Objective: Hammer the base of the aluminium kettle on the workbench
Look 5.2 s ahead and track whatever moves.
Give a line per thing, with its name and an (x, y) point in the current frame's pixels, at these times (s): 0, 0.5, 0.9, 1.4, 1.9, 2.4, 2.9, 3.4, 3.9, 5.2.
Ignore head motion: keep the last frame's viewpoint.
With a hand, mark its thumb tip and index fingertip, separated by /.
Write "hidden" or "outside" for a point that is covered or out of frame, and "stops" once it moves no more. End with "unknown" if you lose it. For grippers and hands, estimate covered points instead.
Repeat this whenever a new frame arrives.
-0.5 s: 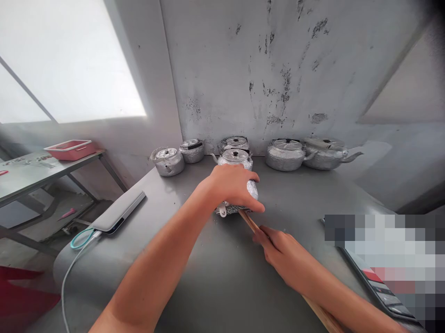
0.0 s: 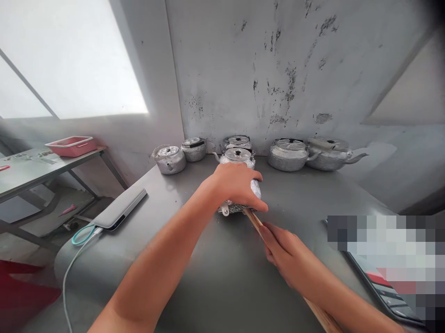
wooden stick: (289, 271) (289, 271) (290, 270) (289, 270) (290, 270) (289, 270) (281, 269) (273, 268) (272, 267) (283, 251)
left hand: (269, 210)/(262, 182) (269, 210)/(263, 181) (269, 210)/(262, 182) (271, 210)/(262, 182) (269, 211)/(262, 182) (268, 206)/(260, 180) (266, 208)/(259, 180) (267, 209)/(261, 181) (266, 208)/(261, 181) (264, 203)/(249, 178)
right hand: (259, 226)/(265, 249) (260, 225)/(266, 249) (260, 226)/(264, 248) (260, 226)/(265, 248) (260, 228)/(264, 249) (260, 228)/(259, 245) (252, 223)/(247, 232) (253, 229)/(247, 240) (253, 232)/(247, 246) (267, 239)/(261, 243)

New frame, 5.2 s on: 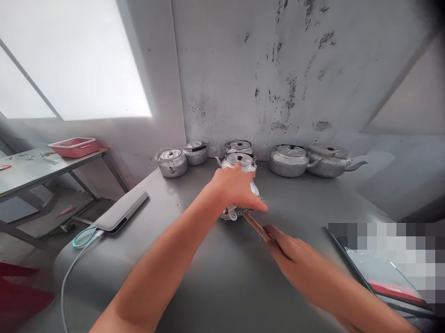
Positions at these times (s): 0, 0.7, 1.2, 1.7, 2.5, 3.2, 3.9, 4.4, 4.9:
wooden stick: (285, 257) (280, 250) (278, 252) (278, 250) (281, 242) (280, 239) (280, 244) (284, 267) (268, 253)
left hand: (267, 209)/(251, 183) (268, 200)/(251, 182) (267, 199)/(251, 182) (268, 200)/(252, 182) (268, 200)/(252, 182) (269, 203)/(254, 182) (269, 204)/(256, 181) (275, 207)/(257, 178) (272, 207)/(259, 179)
right hand: (270, 245)/(263, 249) (274, 246)/(256, 229) (277, 246)/(260, 236) (281, 249)/(265, 245) (279, 246)/(271, 249) (282, 246)/(273, 251) (281, 249)/(272, 254) (267, 245)/(277, 272) (261, 244)/(261, 261)

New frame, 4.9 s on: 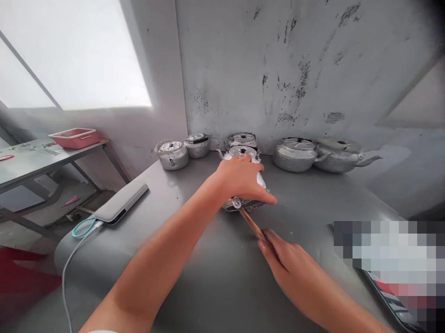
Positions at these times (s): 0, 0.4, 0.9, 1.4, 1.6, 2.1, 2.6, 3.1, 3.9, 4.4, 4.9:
aluminium kettle with cord-wrapped handle: (245, 192) (246, 193) (246, 193) (246, 181) (250, 180) (258, 183) (255, 192) (255, 196) (250, 195) stops
wooden stick: (270, 249) (279, 248) (296, 264) (303, 258) (305, 256) (299, 259) (288, 272) (272, 270) stops
left hand: (277, 203)/(263, 173) (278, 206)/(266, 174) (278, 205)/(267, 175) (258, 131)/(262, 152) (259, 141)/(256, 160) (265, 190)/(273, 157) (292, 198)/(278, 173) (283, 189)/(274, 178) (272, 185)/(266, 175) (271, 183)/(264, 173) (270, 182)/(262, 174)
right hand: (263, 240)/(262, 257) (268, 235)/(269, 254) (269, 233)/(278, 254) (274, 221)/(269, 232) (278, 219)/(270, 227) (274, 222)/(267, 230) (262, 228)/(257, 241) (259, 240)/(253, 253) (261, 240)/(256, 254) (260, 243)/(257, 259) (260, 240)/(255, 258)

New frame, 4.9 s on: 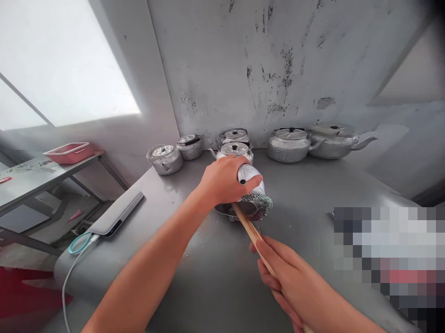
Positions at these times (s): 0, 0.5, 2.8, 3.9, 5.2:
aluminium kettle with cord-wrapped handle: (241, 192) (241, 192) (214, 188) (242, 188) (232, 194)
wooden stick: (270, 268) (270, 267) (310, 242) stops
left hand: (260, 177)/(253, 169) (258, 175)/(250, 168) (208, 160)/(211, 175) (217, 161)/(208, 181) (210, 163)/(203, 182)
right hand: (255, 238)/(253, 257) (257, 240)/(254, 263) (247, 167)/(242, 172) (266, 163)/(262, 158) (257, 171)/(256, 167)

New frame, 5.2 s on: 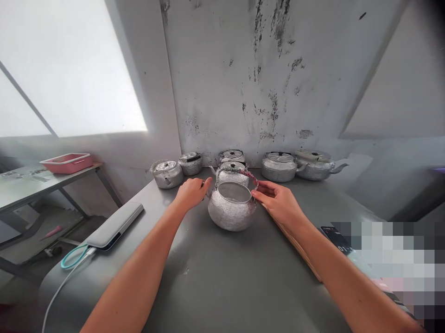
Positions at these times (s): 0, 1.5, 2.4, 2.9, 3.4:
aluminium kettle with cord-wrapped handle: (232, 207) (236, 216) stops
kettle lid with black knob and strainer: (233, 168) (233, 168) (237, 171) (235, 161) (238, 183)
left hand: (211, 179)/(204, 197) (212, 171)/(210, 173) (237, 172)/(234, 170) (235, 158)/(232, 158) (239, 183)/(236, 180)
right hand: (253, 187)/(252, 184) (249, 191)/(247, 187) (252, 187)/(250, 182) (249, 191)/(247, 185) (266, 179)/(248, 181)

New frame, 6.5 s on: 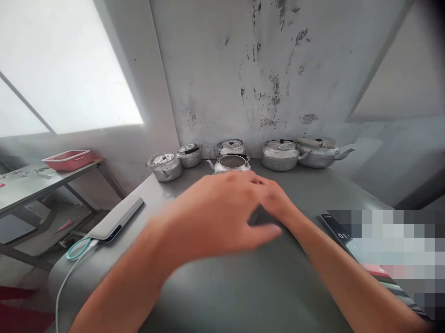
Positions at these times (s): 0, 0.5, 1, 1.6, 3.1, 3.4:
aluminium kettle with cord-wrapped handle: hidden (229, 208) (229, 210) (230, 211) (220, 210) (219, 208)
kettle lid with black knob and strainer: hidden (230, 188) (226, 185) (228, 185) (222, 186) (222, 185)
left hand: (278, 235)/(274, 208) (238, 204)/(236, 182) (234, 197)/(233, 185) (236, 196)/(235, 179) (218, 198)/(230, 178) (216, 193)/(226, 176)
right hand: (245, 182)/(244, 177) (251, 176)/(239, 178) (249, 177)/(238, 181) (248, 176)/(235, 182) unknown

